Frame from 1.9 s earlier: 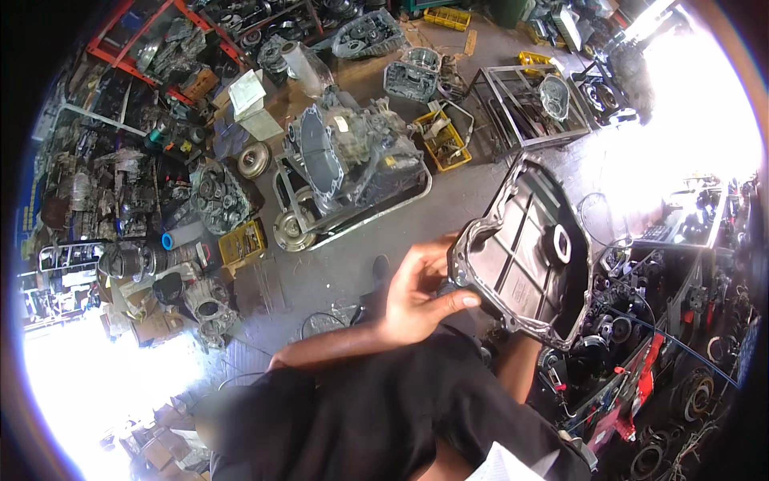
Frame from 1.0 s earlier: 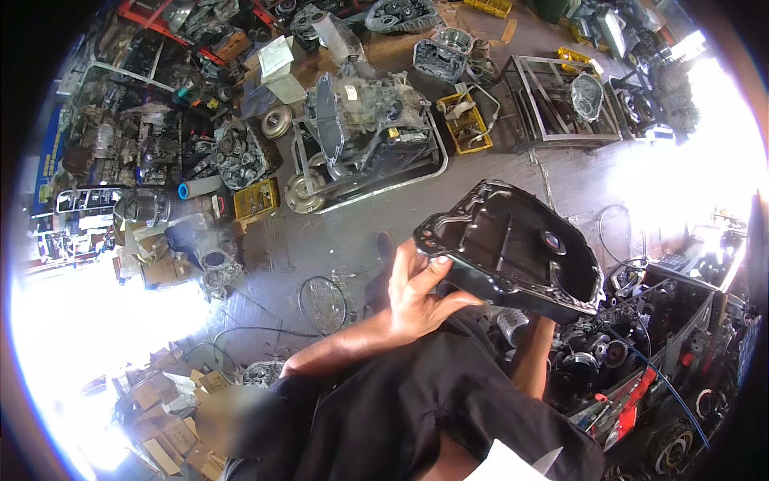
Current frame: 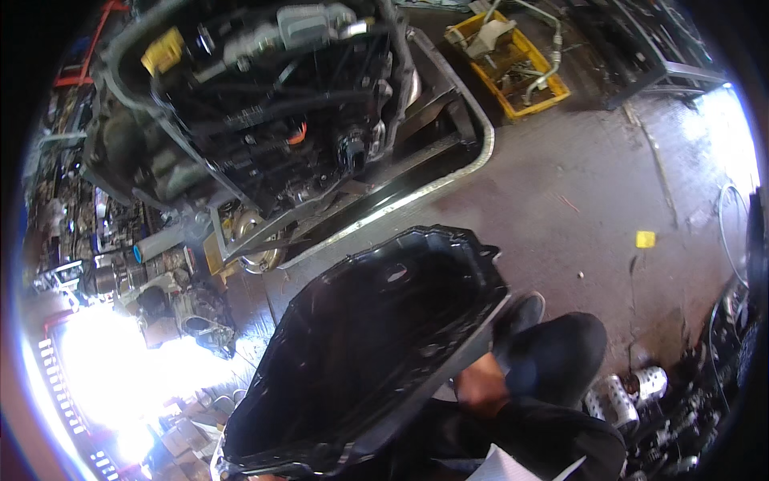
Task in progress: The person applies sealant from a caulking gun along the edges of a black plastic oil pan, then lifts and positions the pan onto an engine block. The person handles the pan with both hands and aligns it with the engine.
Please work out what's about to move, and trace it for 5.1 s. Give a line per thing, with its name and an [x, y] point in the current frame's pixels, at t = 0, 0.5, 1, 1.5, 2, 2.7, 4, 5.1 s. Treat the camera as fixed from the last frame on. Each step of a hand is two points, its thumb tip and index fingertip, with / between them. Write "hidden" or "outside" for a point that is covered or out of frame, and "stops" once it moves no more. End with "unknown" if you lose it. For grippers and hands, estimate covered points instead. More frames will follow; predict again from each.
black plastic oil pan: [367, 351] [400, 349] [432, 347] [343, 233] [329, 107] [331, 100] [318, 92] [316, 81]
left hand: [299, 396]/[229, 404] [326, 383]/[262, 395] [336, 380]/[270, 393] [299, 364]/[190, 392] [229, 108]/[106, 50] [238, 86]/[128, 29] [233, 72]/[142, 25] [228, 51]/[149, 13]
right hand: [422, 265]/[418, 251] [436, 257]/[433, 241] [453, 251]/[454, 232] [442, 230]/[445, 209] [428, 186]/[435, 152] [424, 165]/[425, 135] [416, 153]/[418, 125] [418, 154]/[419, 130]

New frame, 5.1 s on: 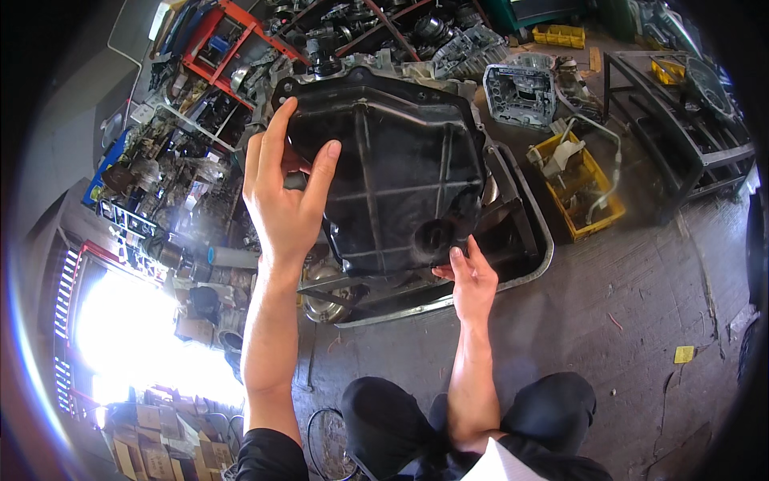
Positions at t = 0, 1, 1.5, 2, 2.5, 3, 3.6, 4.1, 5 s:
black plastic oil pan: [384, 174] [389, 174] [391, 176] [391, 182] [398, 197] [406, 219] [407, 218] [402, 161] [391, 158]
left hand: [334, 143]/[297, 102] [346, 144]/[287, 106] [348, 149]/[279, 115] [338, 147]/[283, 118] [367, 205]/[329, 178] [379, 227]/[350, 217] [379, 226]/[350, 215] [386, 234]/[362, 222] [391, 241]/[354, 233]
right hand: [455, 249]/[464, 232] [457, 245]/[461, 231] [457, 244]/[466, 229] [457, 247]/[468, 233] [461, 240]/[466, 224] [466, 234]/[469, 222] [468, 238]/[470, 227] [492, 173]/[511, 145] [449, 152]/[472, 105]

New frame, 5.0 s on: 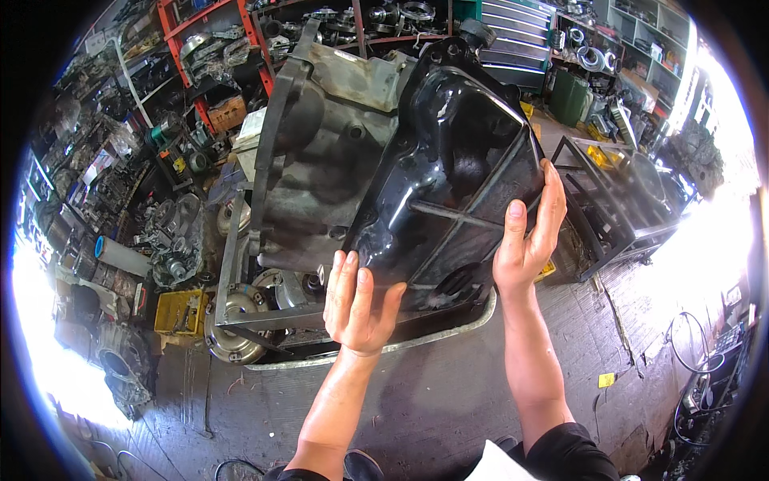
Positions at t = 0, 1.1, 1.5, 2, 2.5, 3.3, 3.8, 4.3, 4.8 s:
black plastic oil pan: [447, 186] [453, 179] [464, 188] [465, 205] [450, 212] [430, 222] [435, 219] [449, 222] [457, 226]
yellow crate with metal parts and pipe: [544, 268] [544, 268] [544, 268] [517, 248] [530, 324] [535, 357] stops
left hand: [400, 281]/[366, 266] [456, 268]/[467, 206] [458, 260]/[459, 201] [444, 255]/[462, 207] unknown
right hand: [514, 200]/[550, 167] [501, 199]/[545, 162] [548, 252]/[552, 239] [522, 288]/[523, 288] [532, 385]/[533, 384] [543, 365]/[543, 367] [547, 363]/[547, 365] [549, 363]/[553, 364] [540, 362]/[545, 362]

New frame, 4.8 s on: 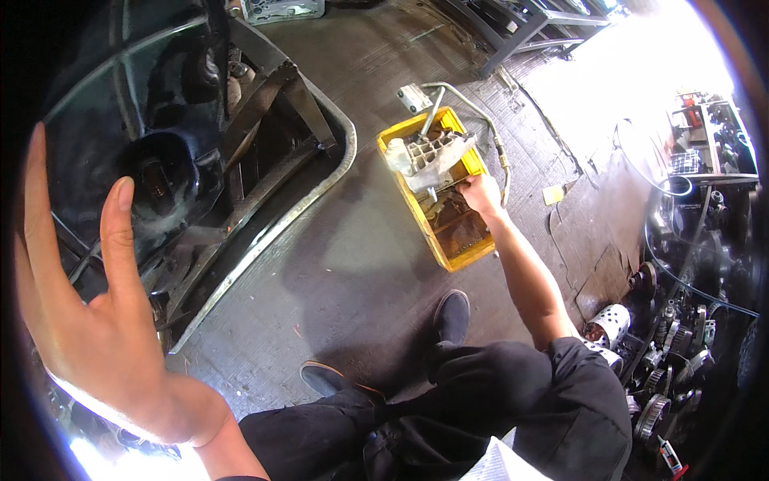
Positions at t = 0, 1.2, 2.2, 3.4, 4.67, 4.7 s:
black plastic oil pan: [130, 102] hidden hidden hidden [146, 63] [146, 64]
left hand: [91, 205]/[62, 172] [153, 193]/[55, 120] [153, 182]/[81, 111] [115, 234]/[45, 190] [115, 285]/[177, 251] [116, 285]/[176, 251]

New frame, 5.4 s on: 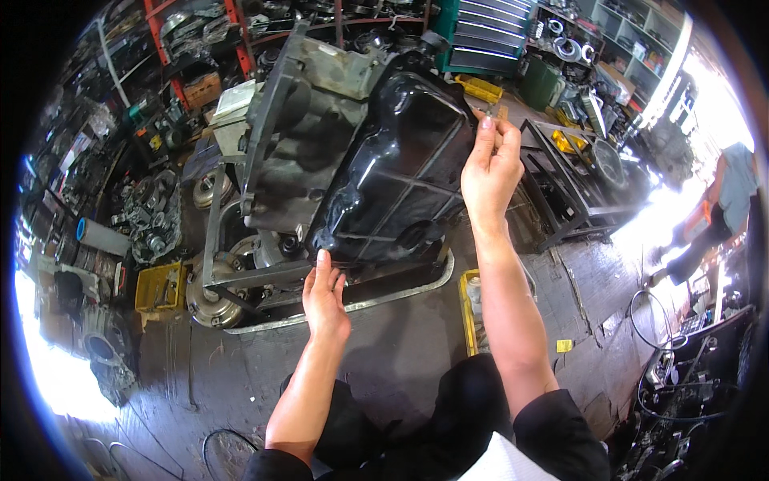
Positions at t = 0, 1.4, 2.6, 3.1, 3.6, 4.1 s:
black plastic oil pan: [396, 166] [402, 176] [437, 221] [463, 279] [481, 296] [487, 291]
left hand: [319, 254]/[326, 259] [331, 254]/[335, 265] [356, 308]/[335, 295] [376, 333]/[345, 306] [375, 342]/[346, 312] [376, 340]/[350, 315]
right hand: [487, 120]/[489, 123] [493, 117]/[495, 117] [551, 180]/[543, 173] [568, 247]/[573, 232] [566, 276]/[579, 239] [582, 272]/[575, 256]

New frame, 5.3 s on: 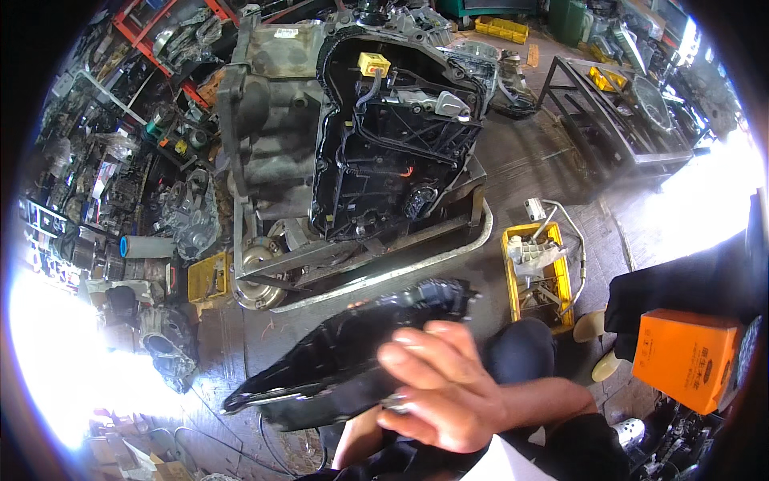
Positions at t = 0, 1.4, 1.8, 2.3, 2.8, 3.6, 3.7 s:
black plastic oil pan: [348, 358] [338, 350] [338, 353] [345, 359] [342, 346] [333, 344] [334, 344]
small steel bolt: hidden [444, 9] [415, 45] [412, 41] [443, 172] [435, 151] [478, 179]
left hand: [367, 326]/[366, 306] [361, 312]/[366, 292] [363, 311]/[370, 292] [365, 313]/[374, 295] [362, 311]/[372, 291] stops
right hand: [379, 411]/[409, 387] [449, 42]/[452, 16] [404, 58]/[414, 37] [404, 53]/[414, 35] [432, 177]/[447, 164] [435, 163]/[446, 155] [465, 189]/[479, 180]

